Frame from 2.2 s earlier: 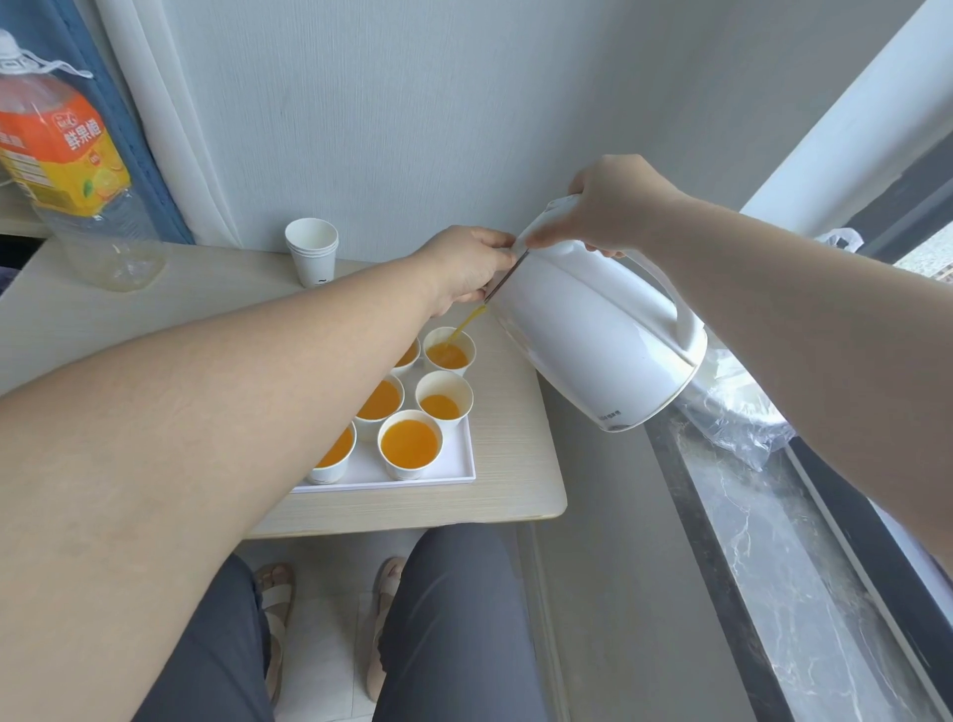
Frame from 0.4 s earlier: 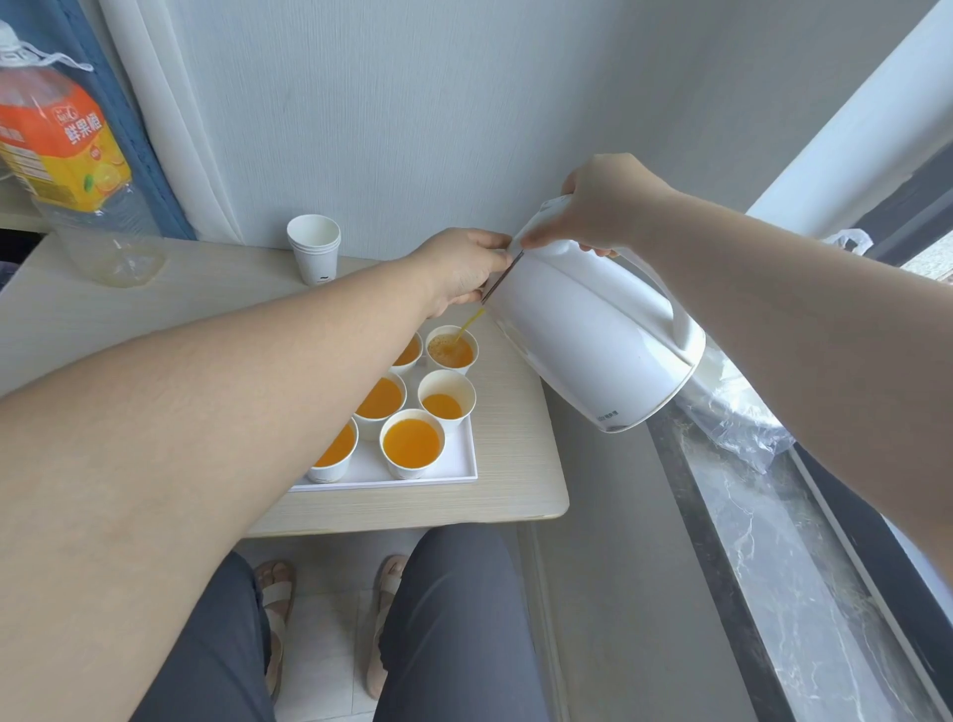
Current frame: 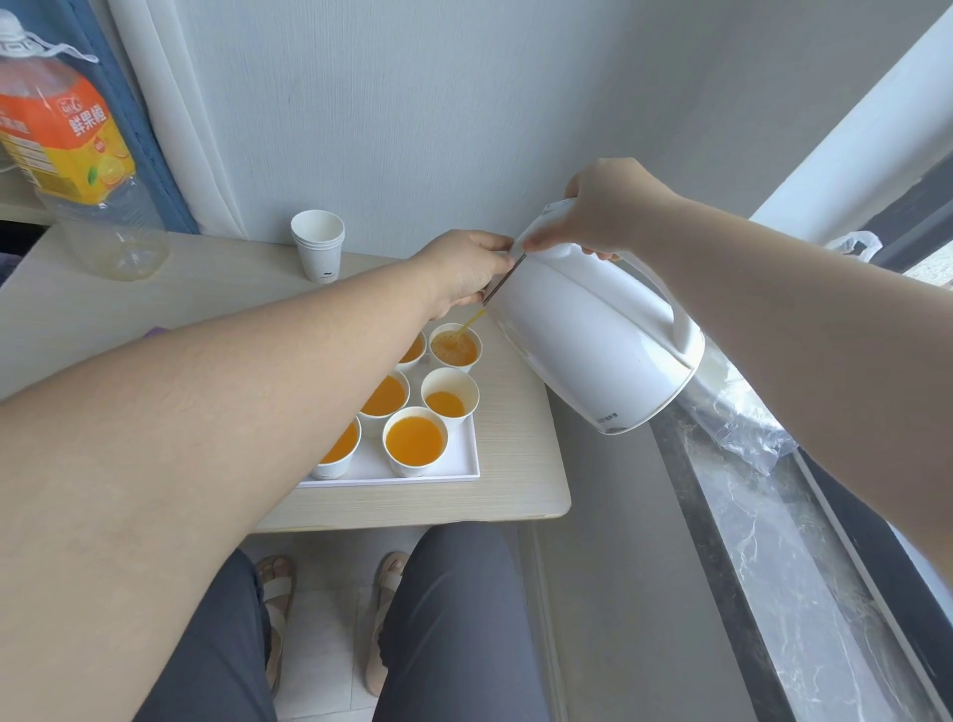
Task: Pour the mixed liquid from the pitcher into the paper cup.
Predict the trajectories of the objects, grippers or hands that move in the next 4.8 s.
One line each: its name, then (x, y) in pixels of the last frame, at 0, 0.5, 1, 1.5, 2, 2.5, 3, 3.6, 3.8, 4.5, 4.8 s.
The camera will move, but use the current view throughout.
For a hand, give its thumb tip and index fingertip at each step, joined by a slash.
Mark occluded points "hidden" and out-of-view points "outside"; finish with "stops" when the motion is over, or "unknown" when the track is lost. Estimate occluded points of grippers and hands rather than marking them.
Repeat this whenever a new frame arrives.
white electric kettle: (593, 335) (554, 347) (551, 380) (554, 420) (554, 426) (562, 420) (578, 415) (586, 409) (588, 408) stops
left hand: (521, 257)/(526, 245) (498, 280)/(501, 262) (500, 303)/(501, 276) (487, 345)/(494, 323) (481, 355)/(487, 336) (488, 348)/(492, 330) (496, 339)/(503, 324) (502, 330)/(509, 316) stops
right hand: (523, 249)/(575, 238) (528, 265)/(577, 270) (529, 292)/(576, 300) (499, 337)/(555, 335) (480, 354)/(534, 340) (481, 347)/(536, 332) (493, 335)/(548, 323) (498, 326)/(552, 321) (500, 323)/(555, 319) (500, 317)/(552, 313) (495, 316)/(550, 311)

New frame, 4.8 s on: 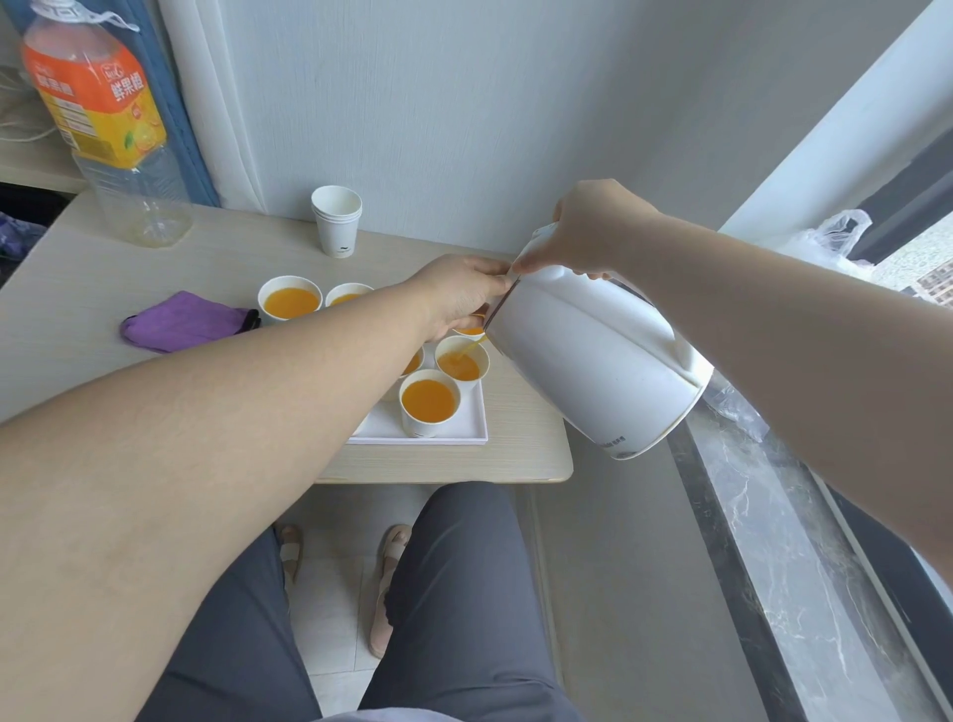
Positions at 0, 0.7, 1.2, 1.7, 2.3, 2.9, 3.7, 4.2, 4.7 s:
white electric kettle: (597, 354) (594, 350) (595, 345) (596, 342) (596, 340) (597, 339) (587, 342) (579, 345) (568, 350)
left hand: (513, 284)/(523, 272) (511, 281)/(515, 270) (507, 277)/(516, 263) (507, 275)/(514, 264) (505, 276)/(514, 265) (505, 277)/(512, 266) (497, 281)/(505, 270) (492, 287)/(499, 275) (483, 293)/(489, 282)
right hand: (514, 270)/(564, 267) (510, 267)/(558, 262) (505, 261)/(555, 256) (503, 259)/(554, 254) (502, 258)/(550, 252) (502, 257)/(550, 249) (497, 263)/(540, 254) (486, 272)/(533, 262) (480, 275)/(526, 271)

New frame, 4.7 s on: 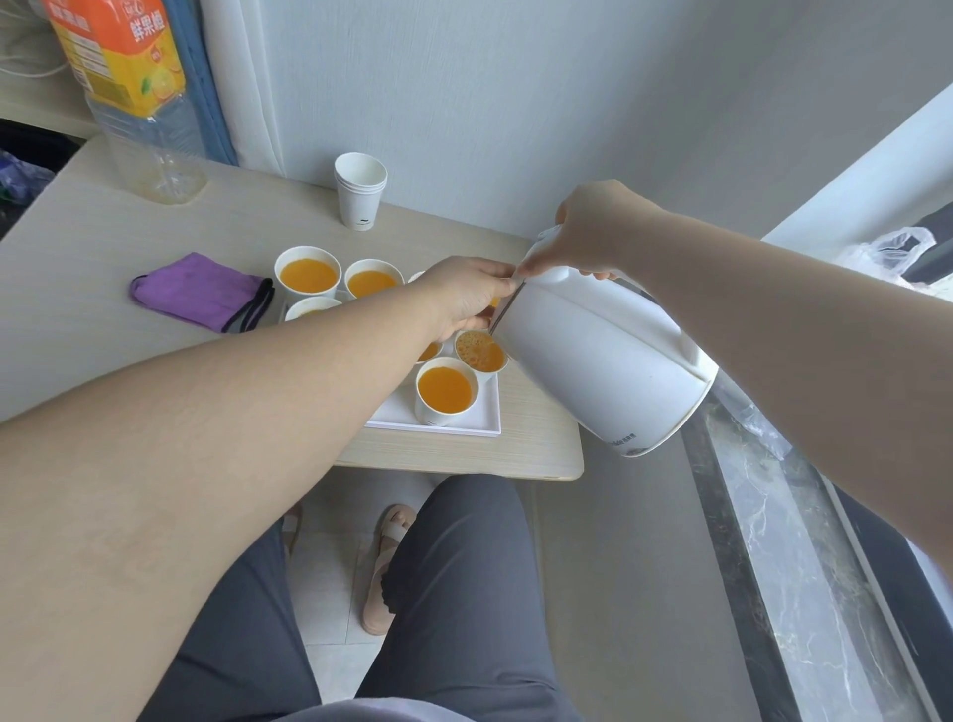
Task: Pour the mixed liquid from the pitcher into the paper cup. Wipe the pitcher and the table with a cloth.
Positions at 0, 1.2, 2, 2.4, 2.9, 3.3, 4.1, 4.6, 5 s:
white electric kettle: (603, 354) (566, 414) (551, 400) (557, 394) (553, 399) (538, 415) (304, 411) outside outside
left hand: (519, 286)/(524, 274) (487, 336)/(497, 319) (456, 339)/(471, 325) (458, 335)/(472, 320) (456, 337)/(471, 321) (451, 336)/(464, 318) (355, 220)/(342, 272) outside outside
right hand: (519, 268)/(567, 267) (485, 328)/(549, 314) (446, 327)/(503, 314) (448, 325)/(507, 307) (448, 327)/(507, 314) (463, 328)/(519, 336) (272, 289)/(271, 314) (90, 279)/(87, 266) (147, 314)/(173, 268)

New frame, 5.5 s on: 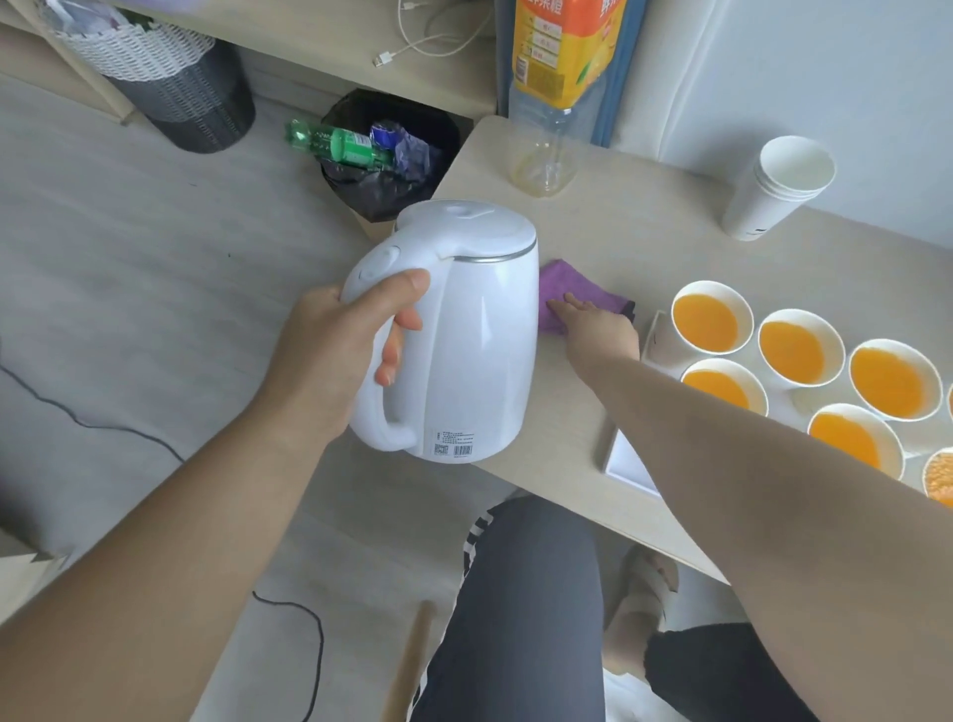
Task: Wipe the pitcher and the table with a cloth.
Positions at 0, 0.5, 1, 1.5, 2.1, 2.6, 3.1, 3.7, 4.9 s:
white electric kettle: (459, 330) (483, 318) (517, 354) (579, 366) (507, 276) (543, 330) (483, 251) (457, 261) (667, 170)
purple cloth: (575, 293) (608, 330) (723, 340) (798, 418) (659, 315) (779, 380) (597, 381) (541, 384) (541, 384)
left hand: (425, 279)/(412, 327) (407, 297)/(402, 352) (195, 541)/(319, 494) (351, 522)/(412, 476) (353, 345)/(397, 382) (113, 420)/(297, 420) (294, 256)/(322, 302) (341, 246)/(344, 294) (635, 157)/(624, 128)
right hand: (587, 326)/(552, 287) (617, 317)/(605, 311) (667, 217)/(640, 194) (771, 256)/(723, 324) (602, 398)/(649, 225) (681, 263)/(723, 394) (614, 326)/(589, 339) (579, 280)/(568, 280) (768, 94)/(743, 121)

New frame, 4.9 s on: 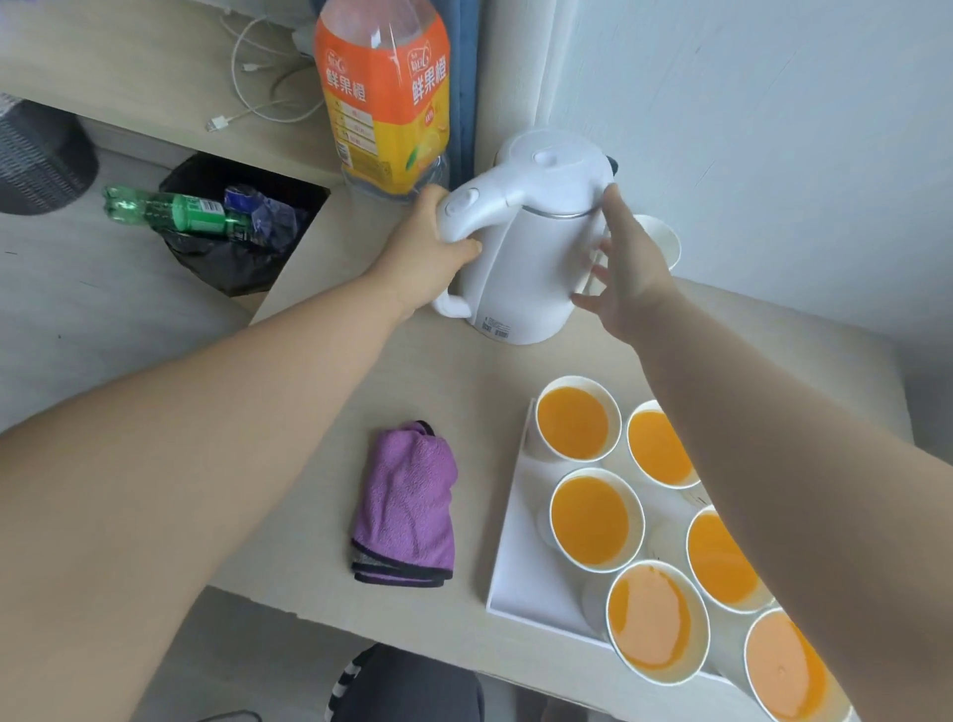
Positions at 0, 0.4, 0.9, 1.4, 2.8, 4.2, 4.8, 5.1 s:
white electric kettle: (536, 238) (543, 234) (531, 296) stops
purple cloth: (405, 503) (405, 503) (405, 503) (399, 510) (533, 593) (552, 613) outside (885, 703)
left hand: (479, 248)/(465, 216) (500, 255)/(446, 170) (492, 232)/(439, 139) (359, 426)/(362, 402) (536, 582)/(522, 559) (547, 614)/(545, 595) outside outside/(736, 707)
right hand: (600, 186)/(586, 208) (593, 198)/(599, 220) (572, 222)/(577, 215) (372, 479)/(394, 422) outside/(590, 662) outside/(585, 663) outside outside/(915, 688)

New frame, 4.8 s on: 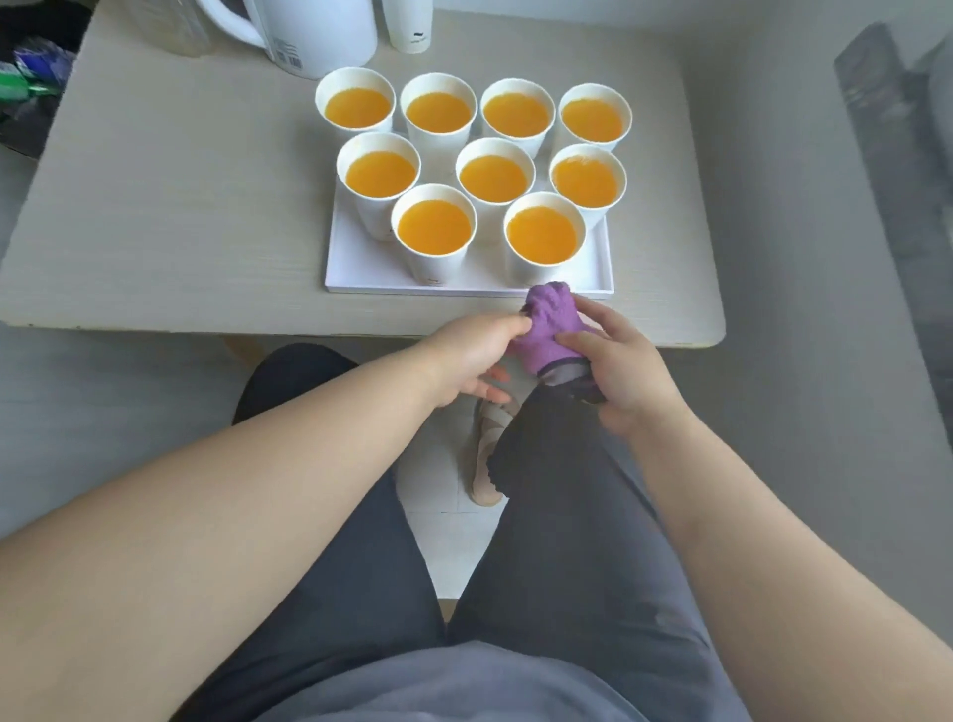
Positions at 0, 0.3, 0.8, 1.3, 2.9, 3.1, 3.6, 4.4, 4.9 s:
purple cloth: (554, 336) (649, 277) (588, 272) (605, 269) (591, 271) (595, 249) (595, 253) (640, 266) (633, 274)
paper cup of orange juice: (587, 183) (587, 183) (587, 183) (587, 183) (621, 140) (615, 141) (605, 151) (595, 174) (601, 177)
left hand: (525, 320)/(529, 327) (530, 352)/(537, 306) (574, 302)/(573, 307) (629, 205)/(576, 115) (643, 164)/(616, 81) (641, 151)/(613, 66) (618, 167)/(589, 84) (600, 202)/(576, 109) (613, 212)/(576, 117)
right hand: (557, 335)/(563, 297) (667, 285)/(651, 241) (599, 290)/(584, 279) (607, 283)/(600, 234) (602, 264)/(578, 262) (606, 242)/(580, 243) (611, 245)/(580, 235) (663, 259)/(640, 228) (652, 267)/(634, 232)

